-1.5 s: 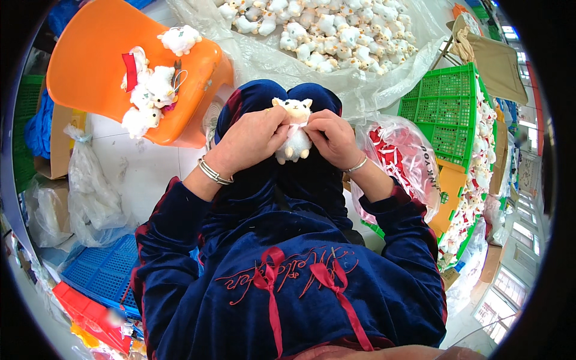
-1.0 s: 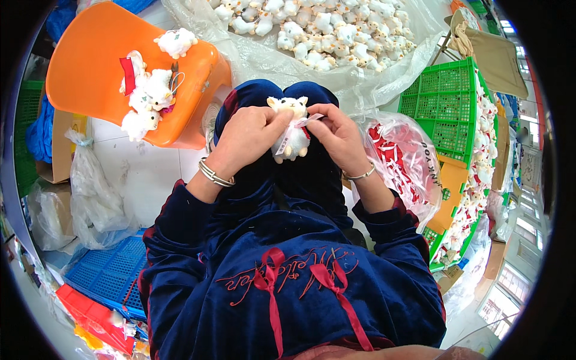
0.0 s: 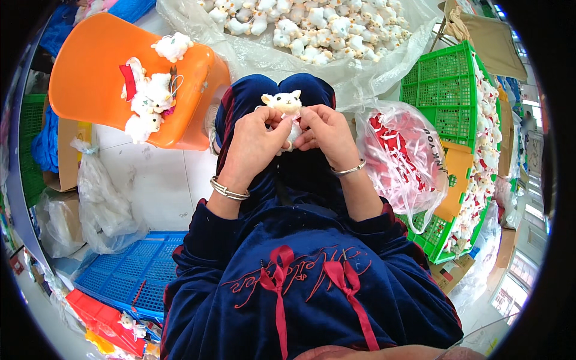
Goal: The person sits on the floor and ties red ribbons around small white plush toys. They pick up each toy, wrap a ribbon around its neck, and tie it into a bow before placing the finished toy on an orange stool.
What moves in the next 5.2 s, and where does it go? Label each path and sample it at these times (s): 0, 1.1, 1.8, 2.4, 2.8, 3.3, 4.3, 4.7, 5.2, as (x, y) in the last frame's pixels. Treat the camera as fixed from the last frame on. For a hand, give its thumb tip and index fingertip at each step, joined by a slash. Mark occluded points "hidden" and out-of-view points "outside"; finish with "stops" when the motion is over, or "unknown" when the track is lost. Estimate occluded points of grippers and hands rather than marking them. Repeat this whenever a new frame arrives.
white plush lamb with red cape and bow: (285, 117) (285, 117) (285, 118) (286, 117) (288, 118) (287, 118) (313, 112) (514, 163) hidden
left hand: (286, 121)/(284, 122) (287, 124)/(276, 127) (288, 138)/(270, 120) (287, 133)/(273, 119) (281, 113)/(275, 118) (286, 116)/(275, 125) (293, 148)/(284, 106) (259, 130)/(260, 111) (259, 130)/(265, 127)
right hand: (300, 114)/(299, 116) (301, 118)/(297, 124) (323, 116)/(313, 126) (299, 121)/(300, 116) (299, 111)/(299, 120) (300, 109)/(302, 121) (308, 124)/(307, 111) (453, 137)/(445, 132) (394, 142)/(393, 144)

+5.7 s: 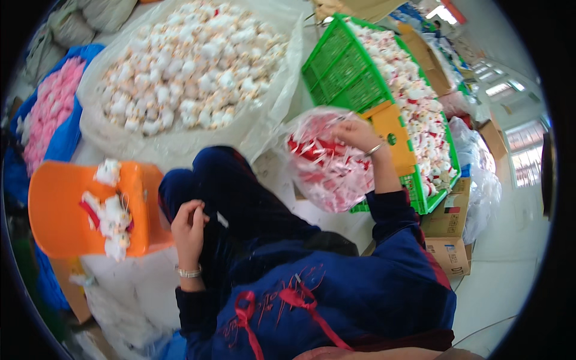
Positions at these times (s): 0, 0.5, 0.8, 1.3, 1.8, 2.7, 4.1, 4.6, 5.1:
white plush lamb: (108, 172) (108, 172) (108, 172) (108, 172) (110, 169) (217, 192) (221, 209) (220, 206) (217, 196)
red cape with pale pink ribbon: (331, 137) (220, 193) (214, 196) (207, 190) (232, 145) (215, 157) (241, 191) (238, 189) (237, 181)
left hand: (200, 209)/(203, 204) (220, 196)/(220, 175) (203, 201)/(210, 198) (176, 203)/(177, 205) (123, 168)/(111, 163) (224, 220)/(211, 201) (216, 209)/(211, 202) (213, 210)/(210, 202) (216, 206)/(213, 195)
right hand: (333, 137)/(337, 143) (221, 165)/(217, 174) (222, 157)/(219, 157) (219, 175)/(226, 179) (239, 134)/(237, 142) (224, 192)/(213, 181) (237, 218)/(222, 202) (235, 212)/(223, 196) (227, 205)/(219, 188)

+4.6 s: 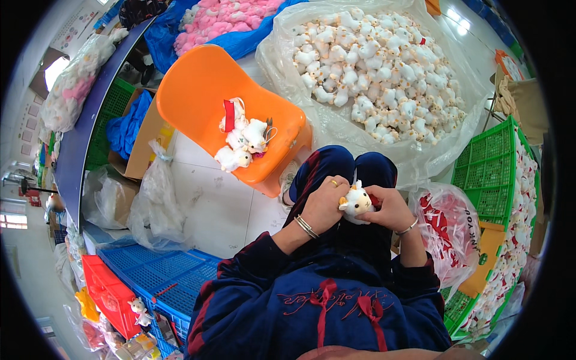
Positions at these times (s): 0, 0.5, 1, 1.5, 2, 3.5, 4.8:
white plush lamb: (356, 203) (361, 195) (355, 180) (359, 183) (360, 183) (357, 181) (361, 179)
red cape with pale pink ribbon: (375, 202) (381, 195) (369, 183) (375, 184) (373, 182) (365, 184) (368, 179)
left hand: (344, 201)/(348, 193) (348, 200)/(353, 190) (356, 186)/(348, 178) (356, 187)/(349, 179) (354, 187)/(349, 181) (346, 186)/(335, 182) (356, 181)/(355, 180)
right hand: (360, 217)/(360, 197) (360, 206)/(363, 189) (357, 194)/(360, 177) (372, 185)/(372, 182) (379, 184)/(376, 179) (350, 189)/(369, 190) (372, 181)/(375, 182)

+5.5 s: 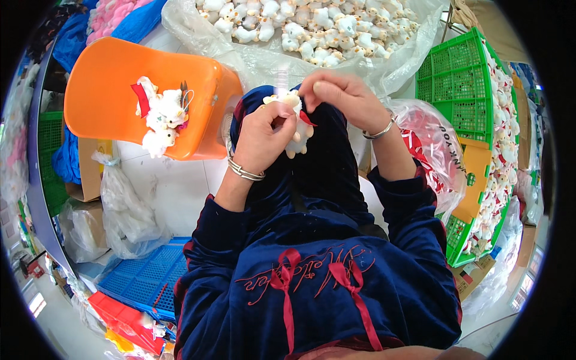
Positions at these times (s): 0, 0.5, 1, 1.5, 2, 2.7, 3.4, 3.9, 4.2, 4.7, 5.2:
red cape with pale pink ribbon: (305, 117) (288, 112) (304, 110) (302, 116) (302, 118) (297, 115) (305, 112) (305, 114) (302, 111) stops
left hand: (294, 120)/(291, 114) (282, 105)/(283, 103) (286, 119)/(281, 108) (273, 120)/(267, 114) (275, 118)/(269, 123) (287, 113)/(282, 109) (294, 114)/(296, 106) (293, 106)/(293, 109) (290, 107)/(291, 109) (280, 100)/(279, 98) (287, 107)/(284, 101)
right hand: (309, 97)/(299, 99) (290, 121)/(292, 112) (293, 108)/(298, 111) (287, 130)/(300, 113) (284, 127)/(301, 114) (301, 117)/(302, 114) (296, 109)/(283, 103) (312, 85)/(308, 99) (292, 92)/(291, 100) (304, 81)/(302, 89) (301, 85)/(299, 88)

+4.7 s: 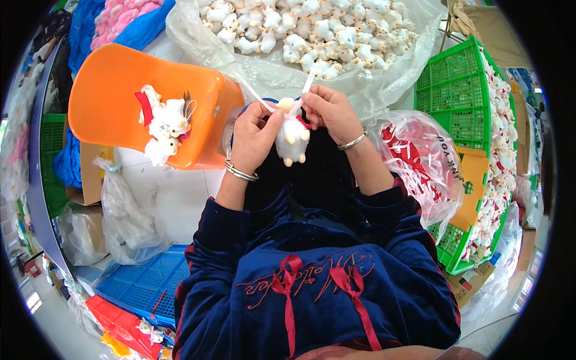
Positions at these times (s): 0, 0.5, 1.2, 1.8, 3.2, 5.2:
red cape with pale pink ribbon: (301, 120) (302, 120) (286, 120) (302, 131) (302, 135) (303, 136)
left hand: (281, 113)/(280, 111) (287, 119)/(284, 114) (287, 122)/(284, 119) (290, 136)/(287, 133) (291, 150)/(287, 145) (298, 151)/(297, 145)
right hand: (304, 94)/(302, 102) (301, 98)/(299, 102) (287, 117)/(293, 115) (307, 123)/(312, 120) (315, 137)/(318, 134) (303, 139)/(311, 131)

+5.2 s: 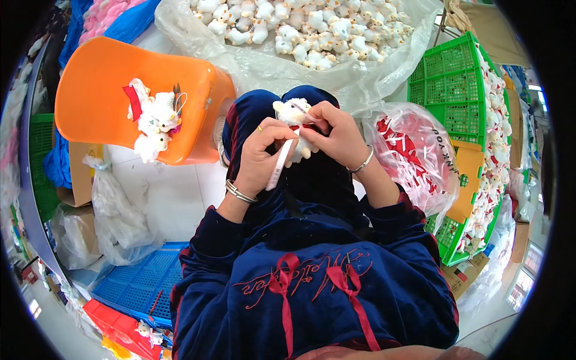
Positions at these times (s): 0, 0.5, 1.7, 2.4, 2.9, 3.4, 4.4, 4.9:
red cape with pale pink ribbon: (300, 129) (286, 135) (301, 129) (302, 121) (305, 128) (311, 115) (309, 122) (310, 122)
left hand: (295, 144)/(295, 138) (268, 139)/(273, 134) (292, 137)/(294, 135) (296, 131)/(297, 130) (298, 126)/(301, 121) (302, 122)/(305, 119) (301, 123)/(302, 121) (296, 124)/(298, 120)
right hand: (300, 132)/(308, 123) (296, 140)/(295, 136) (297, 126)/(299, 124) (298, 129)/(300, 128) (304, 119)/(306, 128) (307, 115)/(305, 121) (320, 96)/(313, 112) (382, 86)/(350, 100)

